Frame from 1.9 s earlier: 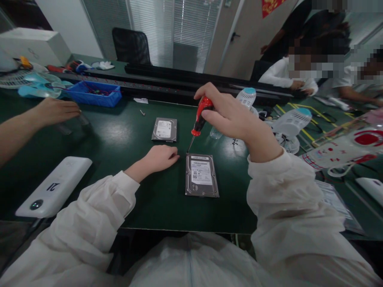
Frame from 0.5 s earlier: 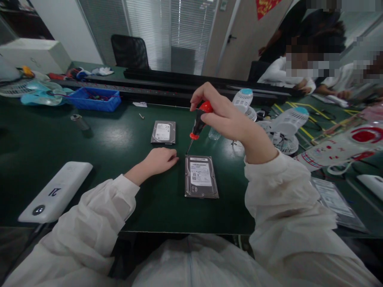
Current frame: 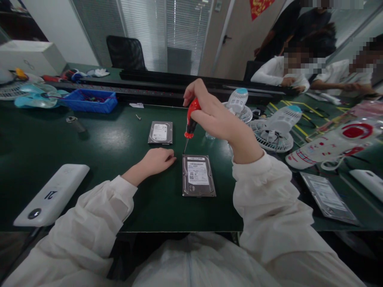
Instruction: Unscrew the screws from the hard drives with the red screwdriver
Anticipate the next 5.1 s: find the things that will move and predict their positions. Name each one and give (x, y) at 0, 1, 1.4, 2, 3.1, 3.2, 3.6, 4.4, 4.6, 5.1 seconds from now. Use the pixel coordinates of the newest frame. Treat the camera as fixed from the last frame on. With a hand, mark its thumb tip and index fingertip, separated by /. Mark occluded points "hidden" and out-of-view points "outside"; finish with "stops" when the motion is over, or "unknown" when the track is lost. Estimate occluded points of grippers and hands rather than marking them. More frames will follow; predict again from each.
right hand: (191, 112)/(184, 103) (188, 112)/(185, 107) (192, 114)/(183, 108) (187, 112)/(178, 111) (178, 107)/(180, 99) (178, 104)/(184, 104) (182, 118)/(181, 110) (193, 110)/(183, 102) (181, 115)/(184, 107) (181, 119)/(184, 104)

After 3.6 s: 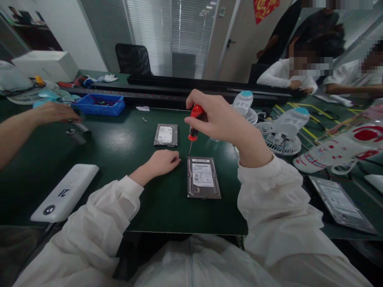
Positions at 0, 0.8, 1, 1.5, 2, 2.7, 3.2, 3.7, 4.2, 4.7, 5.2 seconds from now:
right hand: (188, 121)/(187, 113) (198, 113)/(189, 106) (187, 118)/(190, 110) (187, 122)/(190, 108) (189, 118)/(193, 112) (198, 118)/(189, 110) (195, 122)/(186, 108) (194, 115)/(199, 121) (183, 118)/(187, 113) (188, 113)/(183, 108) (192, 119)/(185, 110)

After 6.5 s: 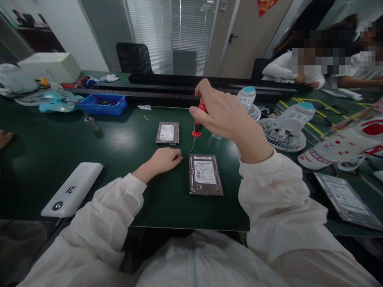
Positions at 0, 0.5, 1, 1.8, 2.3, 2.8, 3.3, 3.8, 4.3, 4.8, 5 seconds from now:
right hand: (191, 108)/(193, 100) (196, 109)/(193, 100) (186, 115)/(192, 103) (190, 116)/(190, 104) (192, 110)/(191, 105) (188, 115)/(188, 109) (189, 118)/(187, 106) (186, 116)/(191, 109) (185, 113)/(185, 107) (185, 117)/(188, 113) (189, 115)/(188, 109)

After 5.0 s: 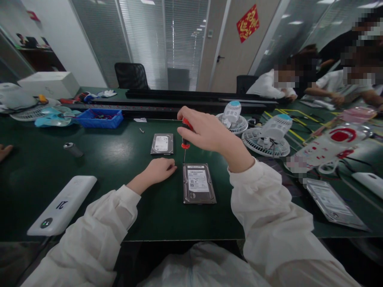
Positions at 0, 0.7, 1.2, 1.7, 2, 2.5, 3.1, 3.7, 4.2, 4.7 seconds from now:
right hand: (178, 129)/(178, 123) (178, 133)/(180, 123) (180, 131)/(181, 126) (182, 130)/(182, 125) (185, 129)/(185, 125) (187, 126)/(186, 122) (181, 128)/(181, 125) (180, 135)/(183, 120) (179, 131)/(179, 123) (184, 130)/(180, 113)

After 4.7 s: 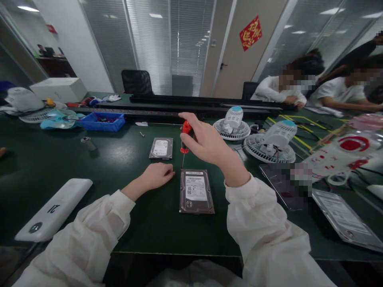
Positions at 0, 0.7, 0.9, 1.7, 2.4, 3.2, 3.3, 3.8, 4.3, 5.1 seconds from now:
right hand: (180, 134)/(177, 118) (175, 135)/(184, 131) (178, 134)/(180, 125) (181, 133)/(179, 125) (181, 130)/(181, 126) (175, 133)/(181, 132) (180, 132)/(179, 129) (183, 135)/(181, 124) stops

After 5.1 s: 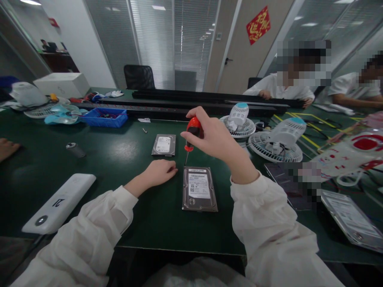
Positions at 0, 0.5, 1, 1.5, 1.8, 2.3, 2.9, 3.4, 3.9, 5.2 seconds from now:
red and black screwdriver: (190, 143) (192, 142) (192, 144) (192, 143) (191, 142) (190, 144) (191, 145) (190, 146) (190, 145) (294, 122)
right hand: (182, 134)/(186, 119) (181, 132)/(185, 128) (183, 130)/(185, 121) (185, 127)/(188, 122) (190, 130)/(184, 120) (189, 137)/(184, 124) (182, 133)/(185, 123) (176, 137)/(180, 121) (188, 138)/(183, 126) (287, 136)/(336, 139)

